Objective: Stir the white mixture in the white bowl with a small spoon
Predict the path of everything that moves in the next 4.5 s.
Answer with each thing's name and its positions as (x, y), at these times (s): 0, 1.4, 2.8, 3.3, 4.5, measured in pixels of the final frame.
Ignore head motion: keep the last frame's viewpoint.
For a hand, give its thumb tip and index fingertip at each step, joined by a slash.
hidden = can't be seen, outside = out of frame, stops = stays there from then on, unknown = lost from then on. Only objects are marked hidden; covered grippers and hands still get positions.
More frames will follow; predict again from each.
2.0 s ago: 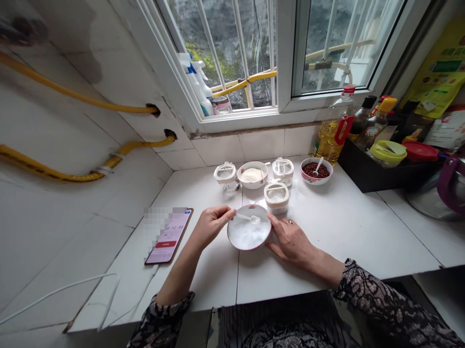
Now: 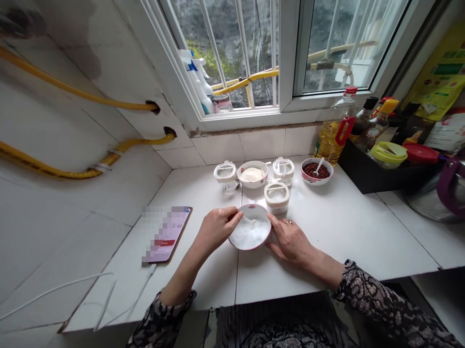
small clear plastic spoon: (251, 219) (263, 188) (251, 219) (249, 218) (249, 206)
left hand: (242, 214)/(235, 227) (250, 186)/(248, 196) (241, 213)/(235, 225) (239, 211)/(231, 223) (238, 201)/(231, 215)

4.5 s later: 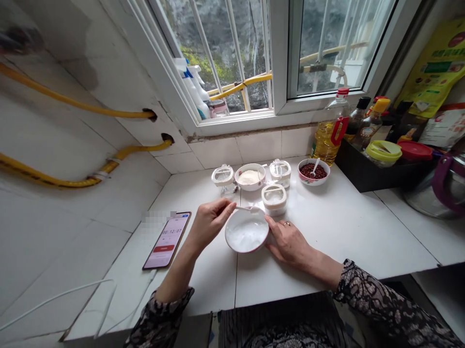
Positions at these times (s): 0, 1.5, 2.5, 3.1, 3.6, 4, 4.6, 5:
small clear plastic spoon: (247, 209) (254, 194) (243, 223) (245, 223) (243, 221) (243, 221) (252, 186) (263, 192)
left hand: (235, 204)/(228, 218) (240, 191)/(238, 202) (237, 215)/(231, 228) (236, 215)/(228, 226) (234, 214)/(227, 226) (233, 215)/(226, 226) (242, 183)/(238, 195) (247, 193)/(245, 204)

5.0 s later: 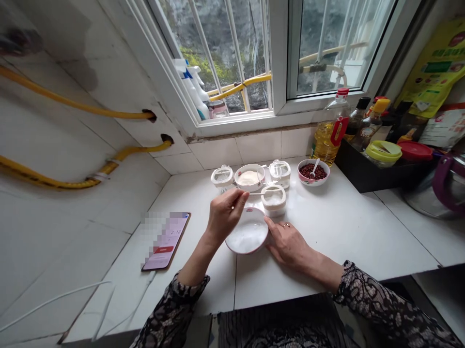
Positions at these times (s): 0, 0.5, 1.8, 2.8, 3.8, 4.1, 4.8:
small clear plastic spoon: (262, 193) (235, 227) (251, 187) (237, 227) (238, 225) (240, 225) (242, 223)
left hand: (246, 194)/(244, 205) (227, 219)/(216, 233) (240, 186)/(238, 197) (231, 219)/(222, 234) (229, 218)/(224, 231) stops

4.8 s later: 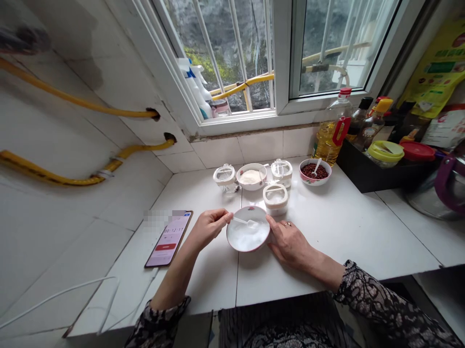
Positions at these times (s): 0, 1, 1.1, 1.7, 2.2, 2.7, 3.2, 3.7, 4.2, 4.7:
small clear plastic spoon: (245, 221) (267, 192) (261, 192) (245, 220) (246, 217) (249, 220) (247, 220) (247, 222) (243, 208) (269, 195)
left hand: (235, 214)/(227, 227) (256, 191)/(253, 202) (247, 191)/(244, 203) (235, 211)/(229, 225) (235, 210)/(229, 222) (242, 212)/(235, 225) (238, 212)/(230, 226) (240, 216)/(232, 226) (235, 203)/(228, 215) (258, 195)/(254, 205)

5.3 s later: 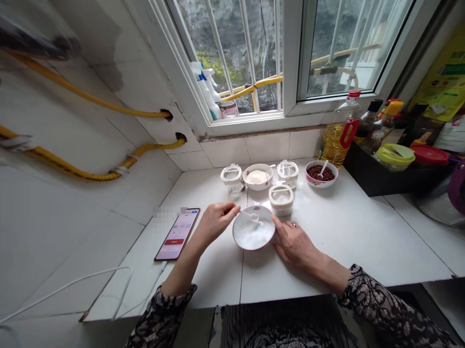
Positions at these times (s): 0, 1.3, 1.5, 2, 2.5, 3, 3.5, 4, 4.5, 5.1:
small clear plastic spoon: (249, 215) (258, 191) (274, 195) (251, 208) (257, 220) (255, 220) (252, 209) (273, 195) (251, 217) (260, 220)
left hand: (240, 207)/(233, 220) (247, 187)/(245, 200) (264, 193)/(261, 204) (239, 203)/(235, 215) (250, 214)/(242, 226) (248, 213)/(241, 224) (245, 202)/(237, 213) (264, 195)/(261, 204) (241, 211)/(236, 224) (251, 215)/(248, 226)

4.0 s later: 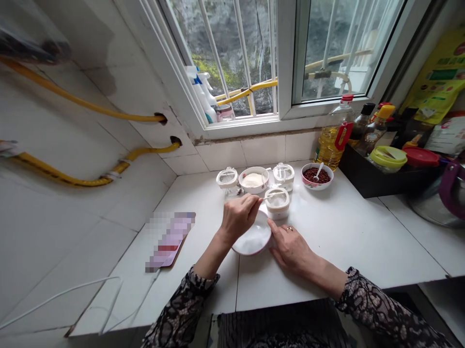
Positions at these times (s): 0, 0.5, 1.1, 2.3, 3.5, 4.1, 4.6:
small clear plastic spoon: (270, 198) (248, 220) (256, 223) (259, 189) (255, 224) stops
left hand: (260, 198)/(257, 208) (237, 215)/(232, 228) (248, 219)/(244, 229) (248, 187)/(248, 198) (246, 221)/(246, 231) (245, 220)/(243, 232) (246, 219)/(241, 233)

